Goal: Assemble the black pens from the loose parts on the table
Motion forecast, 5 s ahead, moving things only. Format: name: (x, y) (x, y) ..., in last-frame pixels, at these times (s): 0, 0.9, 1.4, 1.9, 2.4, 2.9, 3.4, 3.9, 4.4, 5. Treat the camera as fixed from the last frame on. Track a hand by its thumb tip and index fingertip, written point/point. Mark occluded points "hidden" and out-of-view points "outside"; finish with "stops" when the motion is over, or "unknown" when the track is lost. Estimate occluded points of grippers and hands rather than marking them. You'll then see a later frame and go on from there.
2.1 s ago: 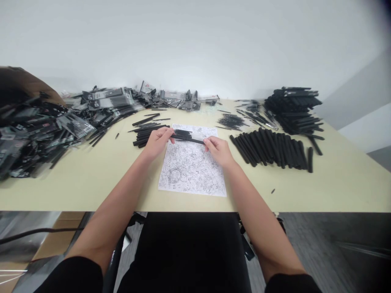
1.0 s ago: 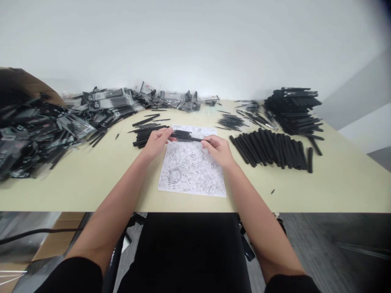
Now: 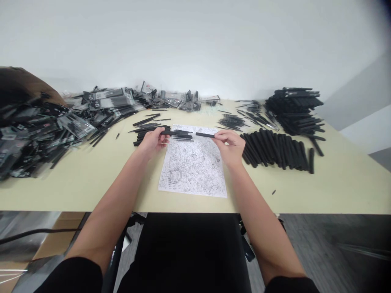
black pen barrel: (206, 135) (212, 131) (212, 131) (212, 131) (212, 131) (212, 131) (209, 132) (209, 132) (212, 135) (213, 140)
black pen front section: (167, 133) (145, 123) (145, 121) (139, 121) (132, 121) (128, 119) (151, 128) (155, 124) (162, 133) (168, 138)
left hand: (166, 128)/(160, 138) (141, 119)/(143, 130) (143, 123)/(142, 126) unknown
right hand: (212, 137)/(213, 141) (214, 135)/(217, 134) (214, 135)/(217, 134) (214, 135)/(216, 134) (213, 135)/(216, 135) (213, 135)/(216, 135) (211, 137)/(214, 136) (211, 136)/(213, 136) (214, 138)/(215, 137) (219, 143)/(217, 140)

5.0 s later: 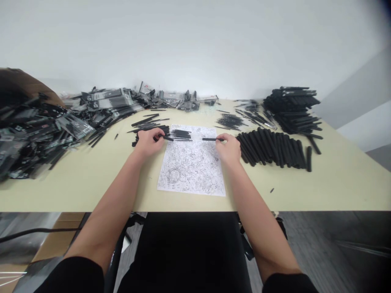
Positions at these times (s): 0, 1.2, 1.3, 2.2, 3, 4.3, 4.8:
black pen barrel: (212, 139) (211, 140) (211, 140) (214, 141) (213, 142) (201, 141) (202, 140)
black pen front section: (167, 138) (171, 138) (171, 138) (171, 138) (172, 135) (180, 138) (181, 137)
right hand: (218, 142)/(216, 139) (217, 144)/(215, 141) (218, 143)/(215, 140) (222, 142)/(218, 140) (220, 143)/(216, 141) (206, 144)/(204, 140) (207, 142)/(208, 137)

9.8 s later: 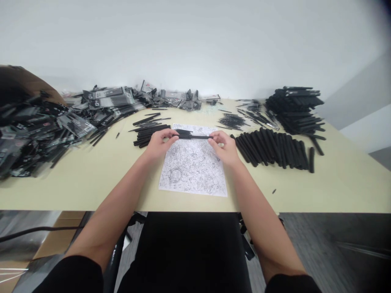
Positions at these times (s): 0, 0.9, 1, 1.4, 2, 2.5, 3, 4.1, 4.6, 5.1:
black pen barrel: (200, 138) (195, 130) (190, 126) (167, 117) (154, 123) (156, 126) (157, 126) hidden hidden hidden
black pen front section: (181, 136) (175, 131) (172, 129) (151, 121) (139, 126) (142, 128) hidden hidden hidden hidden
black pen barrel: hidden hidden hidden hidden hidden hidden hidden (231, 142) (217, 141) (204, 148)
black pen front section: hidden hidden hidden hidden hidden hidden hidden (227, 137) (205, 133) (189, 144)
left hand: (178, 137)/(178, 137) (172, 133)/(172, 133) (168, 130)/(168, 130) (145, 122)/(146, 122) (135, 128)/(134, 129) (140, 132)/(139, 133) (142, 131)/(140, 133) (146, 128)/(146, 128) (158, 128)/(156, 128) (183, 147)/(182, 141)
right hand: (209, 139)/(210, 138) (211, 136)/(211, 144) (211, 136)/(211, 144) (211, 137)/(211, 144) (210, 138)/(212, 144) (211, 139)/(213, 143) (231, 142)/(234, 137) (233, 140)/(233, 141) (213, 138)/(212, 138) (197, 148)/(195, 146)

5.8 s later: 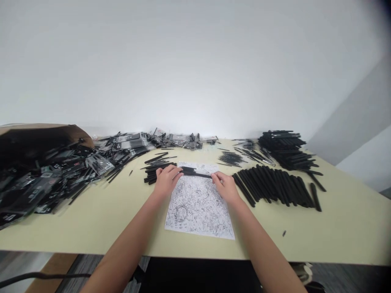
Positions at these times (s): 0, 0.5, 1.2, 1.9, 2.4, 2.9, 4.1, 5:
black pen front section: (189, 173) (188, 173) (188, 176) (187, 173) (186, 173) (185, 175) (184, 175) (149, 162)
left hand: (181, 172)/(183, 172) (181, 173)/(182, 173) (180, 172)/(178, 182) (178, 169)/(177, 180) (177, 168)/(175, 181) (178, 168)/(174, 180) (179, 167)/(175, 178) (145, 160)/(146, 168)
right hand: (212, 174)/(213, 183) (211, 175)/(211, 174) (211, 178)/(212, 177) (208, 179)/(210, 173) (210, 175)/(209, 173) (208, 177)/(208, 181) (208, 176)/(209, 181) (212, 173)/(214, 171)

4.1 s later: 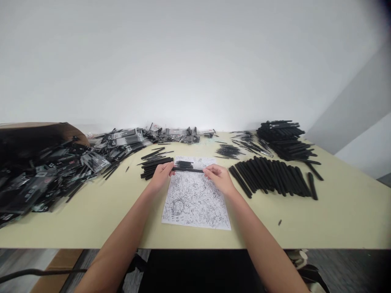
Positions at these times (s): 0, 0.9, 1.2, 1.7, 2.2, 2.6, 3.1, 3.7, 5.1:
black pen barrel: (198, 171) (206, 164) (205, 164) (205, 165) (205, 165) (205, 165) (205, 165) (208, 169) (212, 169)
black pen front section: (180, 169) (145, 158) (146, 158) (146, 156) (141, 156) (137, 155) (141, 154) (167, 165) (175, 166)
left hand: (174, 162)/(171, 173) (140, 156)/(142, 164) (142, 157)/(142, 158) (141, 156)/(143, 154) (133, 155)/(135, 154) (131, 155)/(133, 153) (137, 155)/(139, 153) (163, 163)/(165, 165) (168, 166)/(171, 165)
right hand: (204, 170)/(206, 174) (209, 167)/(211, 165) (209, 167)/(211, 165) (208, 167)/(211, 167) (208, 167)/(210, 167) (208, 167)/(210, 167) (209, 167)/(210, 166) (212, 169)/(211, 170) (220, 172)/(213, 169)

